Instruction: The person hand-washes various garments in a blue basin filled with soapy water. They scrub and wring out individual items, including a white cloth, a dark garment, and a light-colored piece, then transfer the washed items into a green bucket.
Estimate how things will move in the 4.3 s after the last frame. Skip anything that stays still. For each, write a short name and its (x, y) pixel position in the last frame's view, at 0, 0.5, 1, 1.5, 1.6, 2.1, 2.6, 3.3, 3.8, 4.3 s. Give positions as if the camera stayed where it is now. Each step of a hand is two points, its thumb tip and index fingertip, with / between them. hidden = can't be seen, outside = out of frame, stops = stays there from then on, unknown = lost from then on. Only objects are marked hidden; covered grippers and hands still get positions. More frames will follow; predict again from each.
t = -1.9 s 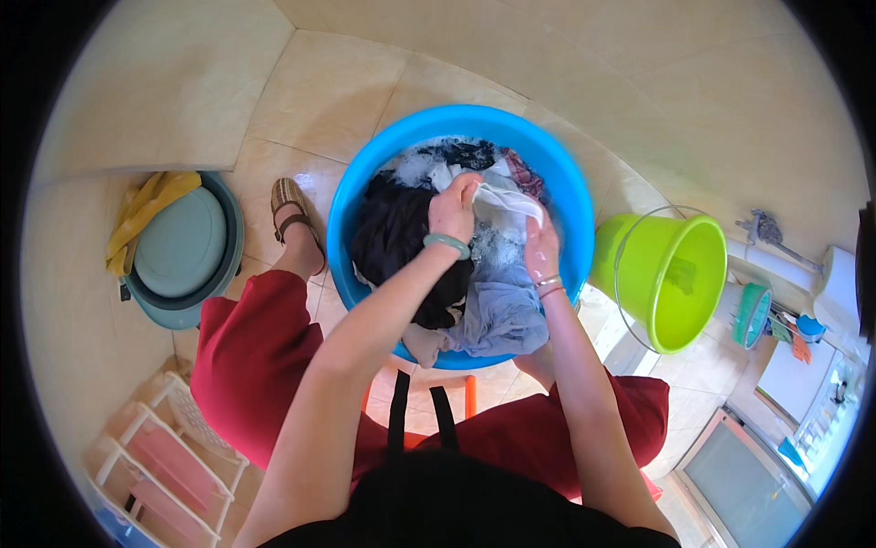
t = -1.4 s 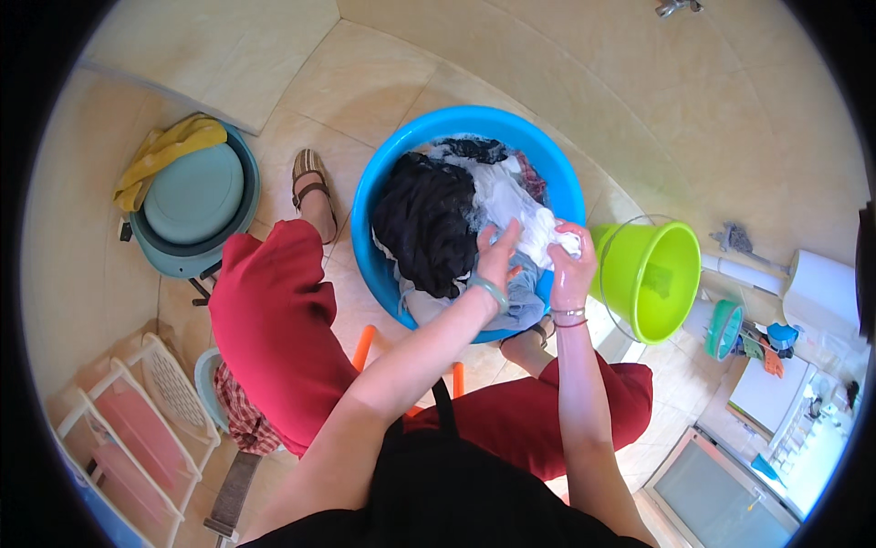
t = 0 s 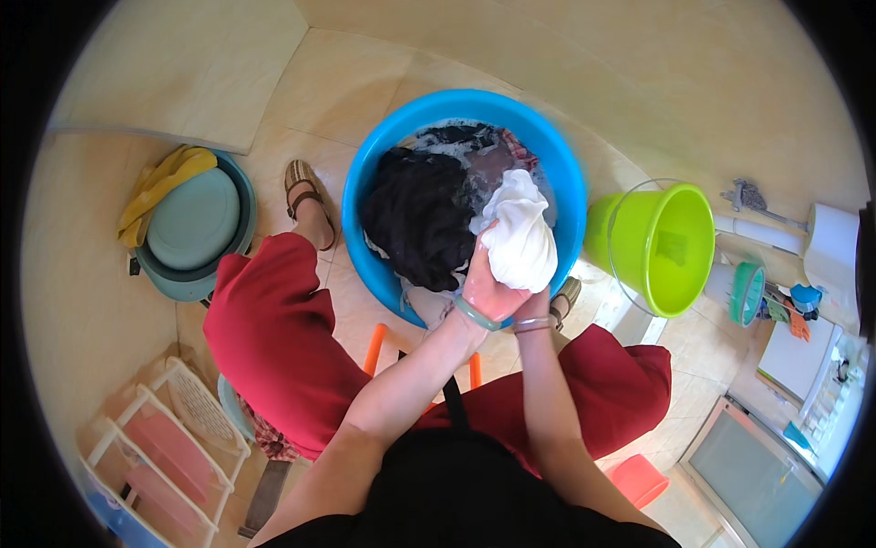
white cloth: (519, 236) (533, 264) (556, 260) (546, 222) (544, 219) (523, 226) (517, 238) (547, 280) (532, 280) (540, 273)
left hand: (495, 223)/(526, 214) (481, 256)/(549, 246) (584, 326)/(573, 295) (556, 309)/(541, 280) (551, 306)/(535, 279) (542, 287)/(522, 257) (552, 205)/(542, 200) (563, 255)/(579, 273) (540, 199)/(576, 219) (570, 235)/(576, 240)
right hand: (553, 249)/(527, 229) (577, 221)/(534, 203) (553, 217)/(528, 224) (522, 220)/(523, 203) (516, 221)/(520, 210) (508, 221)/(517, 201) (508, 260)/(523, 213) (637, 179)/(589, 156) (556, 279)/(592, 206) (613, 238)/(613, 180)

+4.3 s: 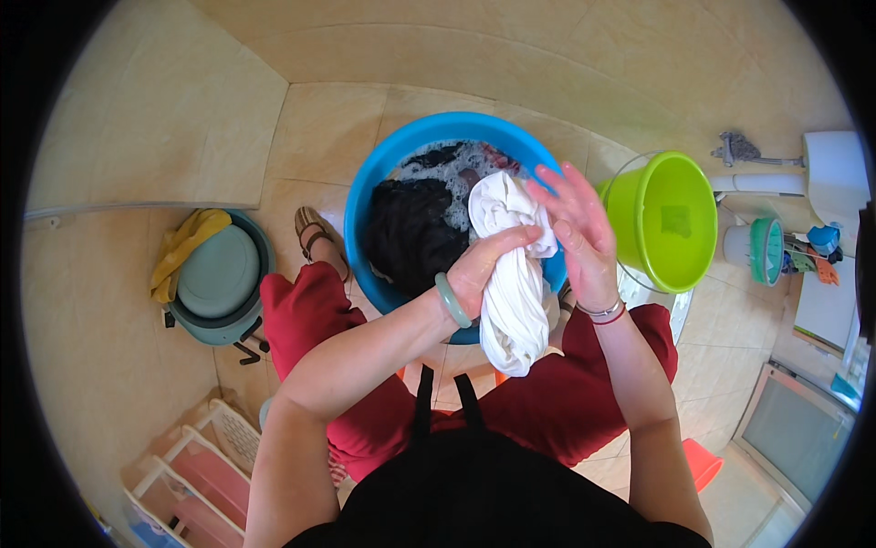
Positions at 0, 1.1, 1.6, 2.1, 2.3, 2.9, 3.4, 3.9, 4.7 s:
white cloth: (513, 271) (499, 299) (482, 310) (477, 313) (474, 309) (478, 226) (525, 239) (685, 228) (653, 230)
left hand: (532, 230)/(544, 234) (546, 295)/(547, 260) (523, 278)/(517, 267) (522, 264)/(513, 260) (517, 263)/(507, 257) (444, 181)/(462, 163) (448, 180)/(507, 181) (671, 206)/(673, 209) (554, 197)/(551, 183)
right hand: (565, 224)/(563, 169) (508, 250)/(498, 230) (480, 240)/(487, 238) (476, 219)/(488, 226) (472, 215)/(484, 226) (509, 258)/(490, 218) (574, 265)/(559, 209) (719, 238)/(706, 214) (594, 244)/(591, 231)

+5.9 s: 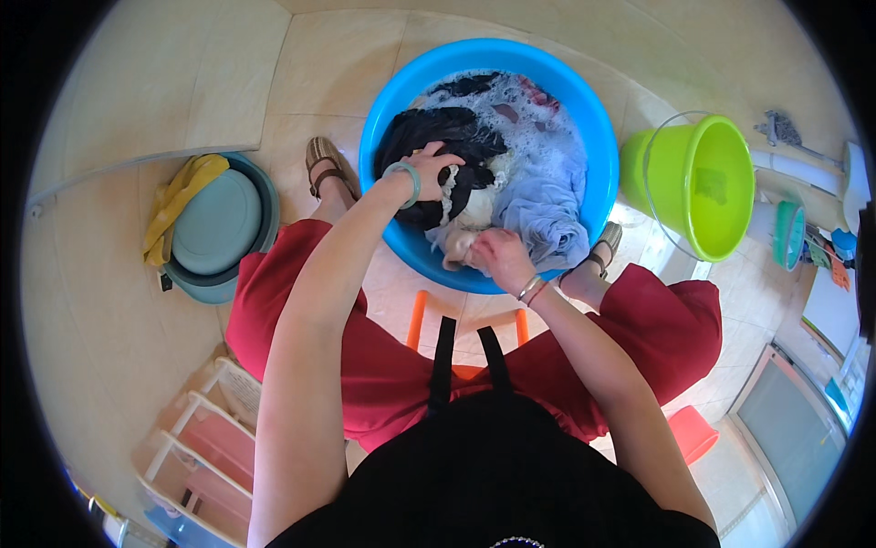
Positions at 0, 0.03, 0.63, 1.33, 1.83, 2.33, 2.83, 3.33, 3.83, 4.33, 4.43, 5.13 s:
small pale pinkish-cream garment: (463, 241) (466, 241) (529, 172) (509, 120) (504, 139) (504, 147) (508, 166) (500, 160) (505, 162) (508, 168) (510, 167) (519, 186)
left hand: (436, 194)/(461, 166) (438, 197)/(461, 167) (497, 147)/(498, 143) (488, 117)/(476, 112) (475, 121)/(468, 132) (484, 156)/(500, 155) (489, 161)/(508, 163) (485, 161)/(502, 158) (490, 159)/(504, 156) (496, 176)/(520, 165) (508, 180)/(531, 180) (507, 186)/(531, 186)
right hand: (476, 245)/(480, 246) (480, 236)/(485, 241) (571, 170)/(568, 156) (524, 126)/(549, 135) (522, 156)/(526, 157) (485, 156)/(493, 162) (485, 182)/(494, 182) (484, 156)/(494, 162) (498, 149)/(505, 148) (488, 185)/(494, 183) (512, 168)/(520, 176) (516, 165)/(524, 171)

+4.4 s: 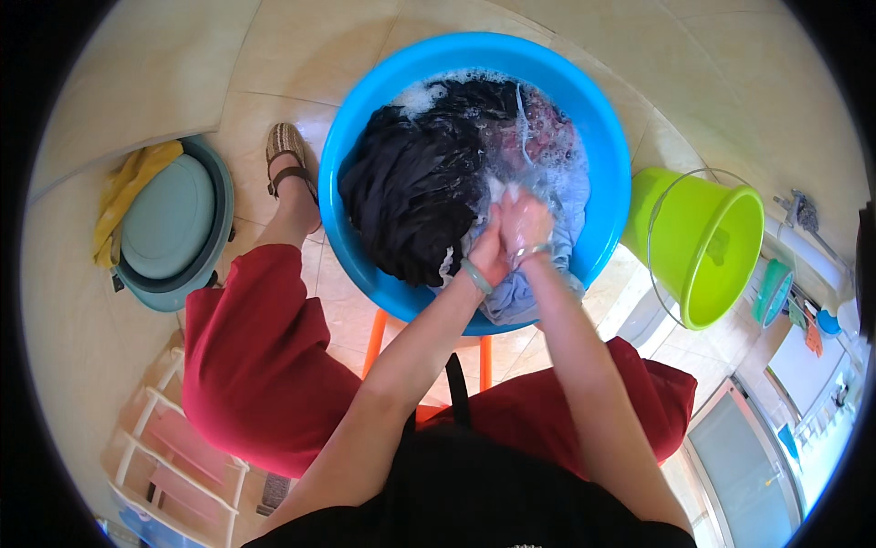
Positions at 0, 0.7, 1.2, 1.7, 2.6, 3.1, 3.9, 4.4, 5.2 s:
small pale pinkish-cream garment: (504, 195) (510, 212) (513, 212) (518, 191) (511, 194) (500, 168) (509, 183) (514, 193) (508, 187)
left hand: (497, 207)/(523, 208) (494, 209)/(521, 211) (494, 199)/(520, 202) (499, 178)/(519, 182) (492, 173)/(523, 177) (486, 167)/(508, 168) (478, 178)/(503, 177) (491, 185)/(512, 183) (484, 179)/(507, 178)
right hand: (505, 194)/(512, 203) (509, 183)/(516, 190) (497, 220)/(507, 219) (507, 195)/(515, 192) (494, 213)/(504, 210) (497, 166)/(502, 172) (489, 189)/(493, 201) (510, 160)/(513, 171) (510, 158)/(516, 165)

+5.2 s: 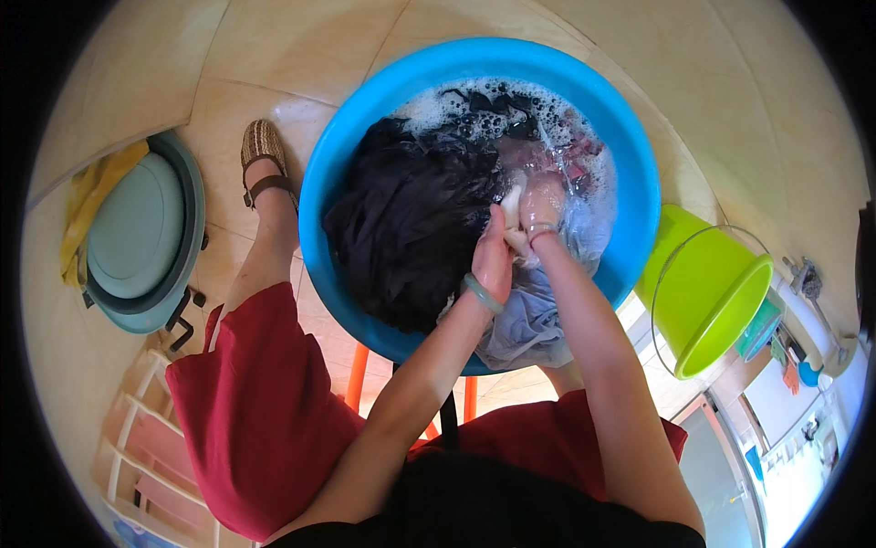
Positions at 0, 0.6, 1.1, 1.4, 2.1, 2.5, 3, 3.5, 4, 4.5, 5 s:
small pale pinkish-cream garment: (516, 212) (519, 218) (511, 213) (515, 229) (516, 227) (531, 186) (519, 194) (520, 289) (525, 277) (534, 215) (502, 197)
left hand: (492, 206)/(517, 204) (498, 215)/(521, 211) (487, 212)/(515, 210) (487, 210)/(513, 203) (487, 201)/(521, 194) (508, 220)/(523, 171) (514, 197)/(517, 174) (516, 210)/(544, 219) (517, 227)/(525, 256) (503, 192)/(506, 187) (497, 180)/(497, 183)
right hand: (521, 177)/(526, 184) (517, 189)/(524, 193) (490, 232)/(491, 242) (520, 179)/(525, 184) (542, 174)/(542, 187) (521, 221)/(550, 195) (529, 205)/(532, 197) (457, 365)/(482, 356) (506, 310)/(519, 321) (571, 212)/(575, 206) (517, 200)/(519, 189)

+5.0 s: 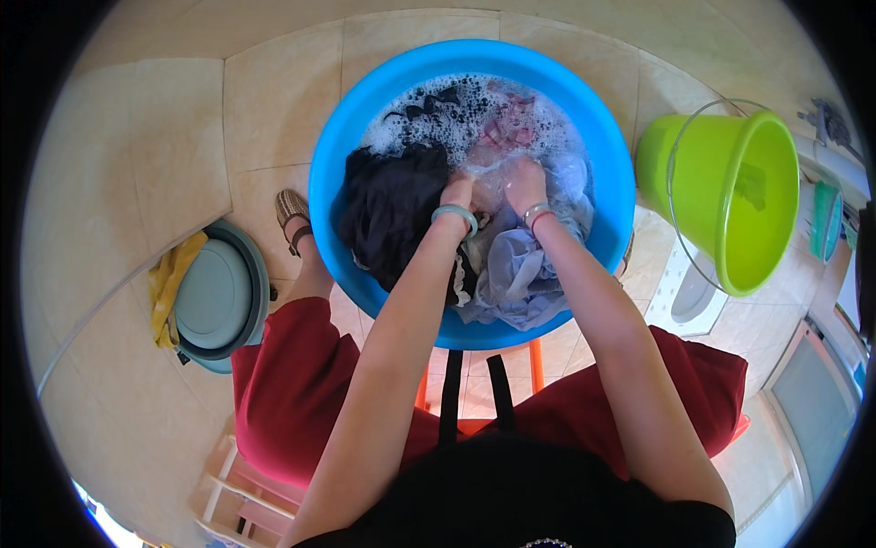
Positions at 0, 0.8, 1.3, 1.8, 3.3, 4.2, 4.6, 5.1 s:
small pale pinkish-cream garment: (489, 178) (500, 226) (490, 225) (487, 165) (524, 283) (542, 360) (542, 331) hidden
left hand: (475, 165)/(480, 167) (464, 172)/(485, 218) (472, 186)/(481, 190) (475, 197)/(479, 160) (525, 279)/(533, 223) (588, 354)/(589, 359) (604, 349)/(573, 346) (558, 293)/(554, 274)
right hand: (503, 175)/(502, 164) (429, 257)/(457, 266) (506, 172)/(510, 183) (515, 195)/(502, 175) (529, 232)/(531, 207) (543, 332)/(487, 252) (495, 286)/(454, 257) (496, 247)/(483, 264)

